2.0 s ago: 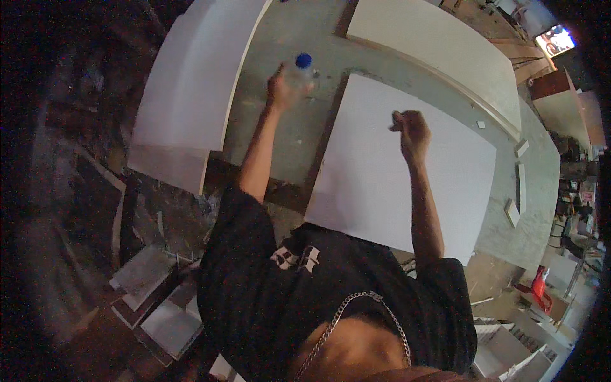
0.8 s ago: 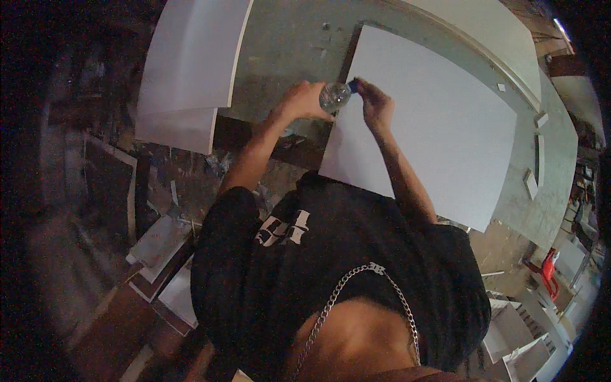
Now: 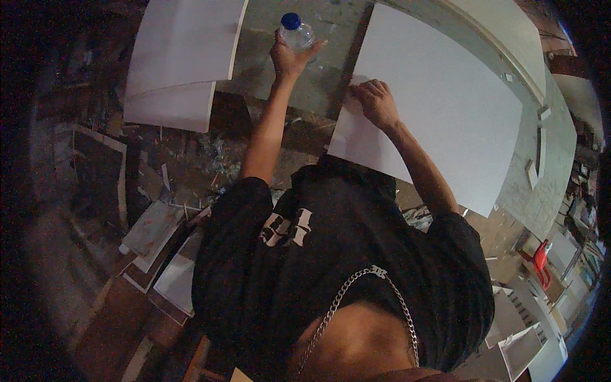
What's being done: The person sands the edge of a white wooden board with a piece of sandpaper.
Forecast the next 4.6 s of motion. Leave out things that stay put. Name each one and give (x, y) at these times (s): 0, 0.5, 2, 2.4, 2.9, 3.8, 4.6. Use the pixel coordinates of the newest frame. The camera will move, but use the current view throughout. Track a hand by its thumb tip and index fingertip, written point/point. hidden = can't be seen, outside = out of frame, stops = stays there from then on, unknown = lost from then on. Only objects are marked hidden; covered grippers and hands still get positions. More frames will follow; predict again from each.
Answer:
small piece of sandpaper: hidden hidden hidden (341, 138) (423, 181) (345, 135) (343, 136)
left hand: (323, 44)/(291, 28) (314, 112)/(316, 113) (350, 82)/(349, 76) (350, 76)/(352, 77) (355, 80)/(352, 77) (375, 64)/(371, 43) (385, 63)/(388, 44)
right hand: (360, 95)/(351, 88) (344, 111)/(336, 99) (364, 113)/(359, 91) (339, 160)/(335, 140) (413, 196)/(424, 183) (338, 152)/(343, 133) (338, 147)/(340, 138)

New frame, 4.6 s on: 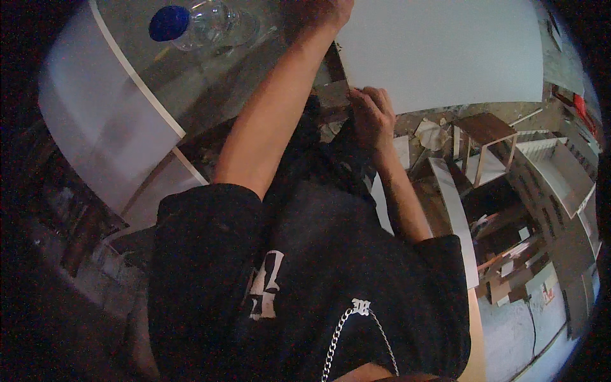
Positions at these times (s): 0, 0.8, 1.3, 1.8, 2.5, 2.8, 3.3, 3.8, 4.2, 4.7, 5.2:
small piece of sandpaper: (352, 91) (378, 112) (350, 90) (356, 116) (358, 108) (356, 106) (358, 116) (382, 122) (375, 106) (370, 116) (357, 108)
right hand: (354, 106)/(351, 96) (377, 120)/(378, 114) (354, 104)/(354, 100) (357, 117)/(361, 118) (358, 107)/(365, 115) (357, 109)/(360, 113) (357, 121)/(359, 116) (381, 123)/(383, 121) (379, 114)/(379, 97) (376, 123)/(375, 108) (357, 104)/(361, 110)

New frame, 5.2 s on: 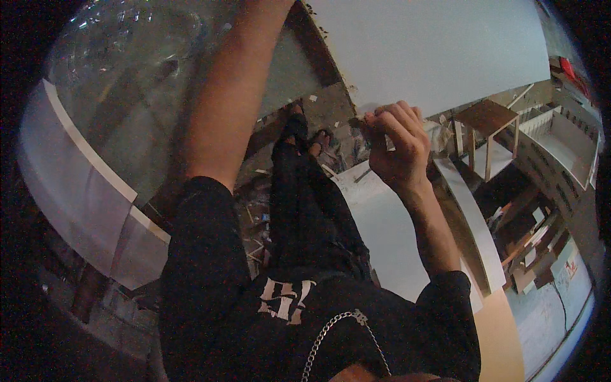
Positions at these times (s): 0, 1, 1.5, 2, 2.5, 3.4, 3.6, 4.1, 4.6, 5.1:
small piece of sandpaper: (364, 120) (365, 143) (360, 115) (356, 130) (355, 122) (360, 125) (357, 117) (360, 122) (352, 92) (356, 118)
right hand: (363, 114)/(369, 122) (368, 141)/(372, 143) (366, 119)/(372, 122) (361, 133)/(369, 131) (358, 128)/(367, 130) (361, 131)/(370, 133) (361, 132)/(372, 133) (367, 126)/(370, 132) (359, 113)/(366, 106) (357, 126)/(360, 116)

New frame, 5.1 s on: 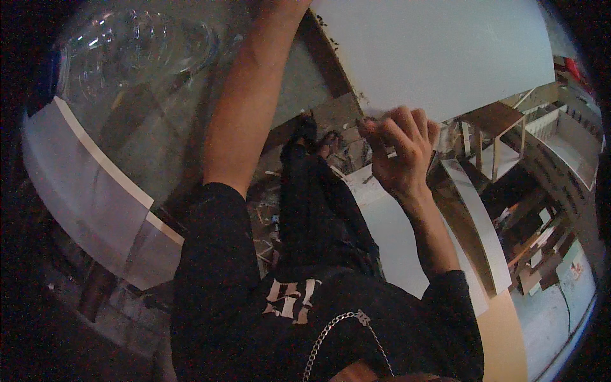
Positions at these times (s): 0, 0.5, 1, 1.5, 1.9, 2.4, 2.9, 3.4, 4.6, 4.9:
small piece of sandpaper: (364, 123) (367, 123) (387, 134) (367, 81) (361, 81) (437, 69) (389, 165) (363, 143) (371, 120) (374, 128)
right hand: (365, 131)/(368, 121) (359, 139)/(369, 124) (385, 142)/(390, 131) (370, 93)/(380, 100) (360, 88)/(371, 96) (433, 69)/(437, 67) (387, 172)/(391, 168) (366, 150)/(369, 145) (369, 132)/(367, 120) (369, 137)/(367, 126)

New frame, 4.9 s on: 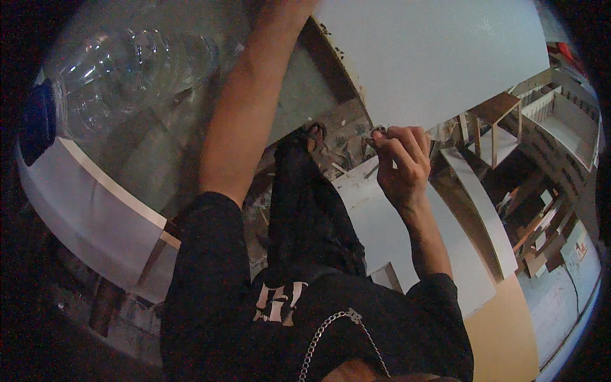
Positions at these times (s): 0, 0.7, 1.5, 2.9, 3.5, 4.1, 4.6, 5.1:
clear plastic bottle with blue cap: (119, 78) (119, 78) (119, 78) (238, 8) (281, 27) (113, 39) (94, 55) (94, 55)
small piece of sandpaper: (378, 133) (355, 86) (356, 91) outside outside outside (323, 8) (389, 75)
left hand: outside outside outside (275, 45)/(217, 9) (292, 75)/(238, 34) outside/(115, 30) (258, 17)/(217, 6) unknown
right hand: (374, 141)/(372, 131) (355, 104)/(354, 96) (362, 97)/(365, 93) outside outside (352, 84)/(322, 71) (364, 33)/(331, 15) (407, 89)/(392, 77)

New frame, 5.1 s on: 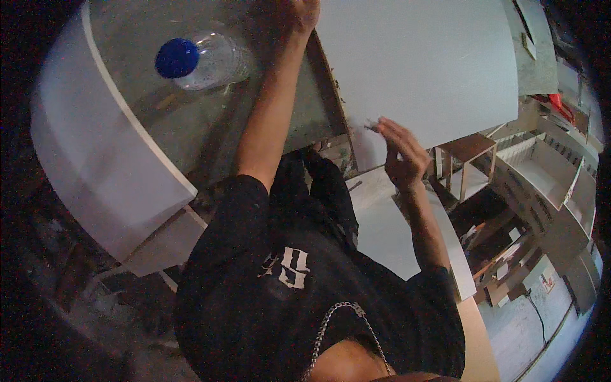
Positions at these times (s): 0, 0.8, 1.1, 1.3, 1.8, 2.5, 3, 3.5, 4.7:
small piece of sandpaper: (372, 126) (350, 111) (353, 126) (349, 117) (343, 109) (348, 131) (347, 130) (346, 125) (344, 120)
right hand: (383, 136)/(374, 129) (351, 128)/(347, 112) (355, 139)/(352, 121) (354, 130)/(349, 117) (345, 131)/(341, 118) (346, 145)/(342, 137) (344, 141)/(341, 135) (345, 138)/(340, 132) (348, 133)/(341, 127)

